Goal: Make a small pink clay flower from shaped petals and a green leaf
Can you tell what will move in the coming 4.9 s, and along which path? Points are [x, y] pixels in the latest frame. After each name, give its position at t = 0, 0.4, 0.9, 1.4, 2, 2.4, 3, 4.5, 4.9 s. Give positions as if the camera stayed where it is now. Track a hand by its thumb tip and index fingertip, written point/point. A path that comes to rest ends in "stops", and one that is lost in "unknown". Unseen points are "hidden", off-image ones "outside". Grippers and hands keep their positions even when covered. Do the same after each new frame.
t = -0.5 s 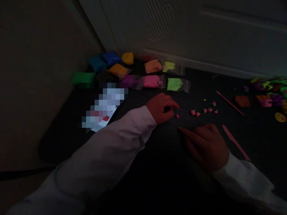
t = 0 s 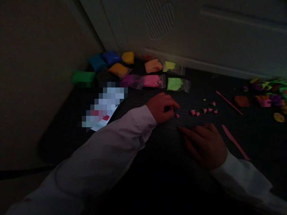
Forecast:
tiny green clay leaf: [178, 127] [178, 127] [178, 127] [179, 127] [179, 127] [180, 126] [188, 121] [186, 115] [186, 116]
left hand: [173, 111]/[179, 108] [173, 112]/[179, 109] [174, 111]/[179, 109] [174, 111]/[179, 108] [174, 111]/[179, 108] [173, 111]/[179, 108] [181, 114]/[182, 112] [184, 118]/[183, 116] [183, 120]/[184, 117]
right hand: [186, 139]/[180, 129] [186, 139]/[179, 128] [186, 139]/[179, 129] [186, 139]/[179, 129] [186, 140]/[180, 130] [188, 139]/[181, 128] [190, 127]/[189, 122] [188, 121]/[186, 117] [188, 122]/[185, 120]

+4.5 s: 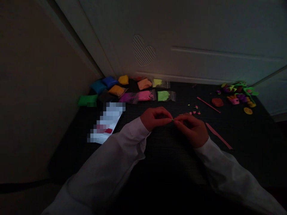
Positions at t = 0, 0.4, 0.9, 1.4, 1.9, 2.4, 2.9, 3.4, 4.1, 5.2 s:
left hand: [172, 121]/[171, 120] [171, 123]/[172, 121] [172, 124]/[172, 123] [172, 124]/[171, 123] [172, 125]/[171, 121] [173, 124]/[170, 122] [172, 125]/[170, 123] [172, 126]/[171, 124] [173, 128]/[172, 124] [174, 124]/[175, 116]

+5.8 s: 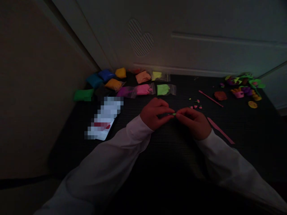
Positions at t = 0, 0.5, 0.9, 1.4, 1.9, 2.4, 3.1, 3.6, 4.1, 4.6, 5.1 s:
tiny green clay leaf: [174, 114] [175, 114] [173, 111] [166, 101] [164, 101] [172, 110] stops
small pink clay bud: hidden hidden hidden [169, 116] [173, 112] [177, 114] stops
left hand: [173, 116]/[174, 112] [173, 117]/[174, 112] [172, 113]/[172, 109] [166, 105]/[164, 101] [164, 104]/[164, 104] [174, 114]/[171, 112] [174, 114]/[171, 112] [174, 114]/[172, 112] [175, 115]/[173, 113] stops
right hand: [176, 116]/[176, 116] [176, 115]/[176, 116] [178, 114]/[176, 114] [170, 118]/[172, 115] [175, 115]/[173, 112] [178, 118]/[176, 114] stops

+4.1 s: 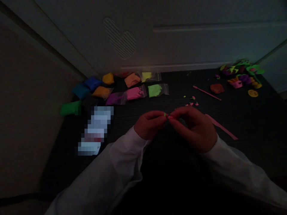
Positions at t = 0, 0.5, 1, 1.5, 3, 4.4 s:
tiny green clay leaf: [165, 115] [166, 115] [166, 116] [166, 116] [169, 119] [175, 115]
small pink clay bud: [170, 118] [170, 118] [170, 118] [170, 119] [171, 120] [178, 116]

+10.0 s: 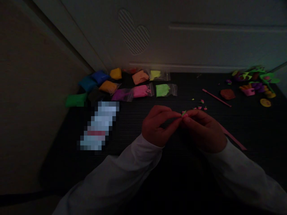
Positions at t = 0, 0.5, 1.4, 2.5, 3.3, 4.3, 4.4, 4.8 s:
tiny green clay leaf: [184, 114] [184, 114] [184, 115] [184, 113] [188, 119] stops
left hand: [179, 120]/[181, 116] [179, 120]/[181, 117] [180, 117]/[181, 116] [178, 114]/[180, 117] [182, 119]/[183, 121] [183, 118]/[183, 121] [183, 118]/[183, 120] [181, 117]/[182, 119]
right hand: [184, 120]/[184, 116] [185, 120]/[184, 116] [184, 121]/[184, 115] [184, 125]/[185, 109] [185, 124]/[183, 119] [185, 124]/[185, 119] [185, 123]/[184, 118] [191, 121]/[188, 117]

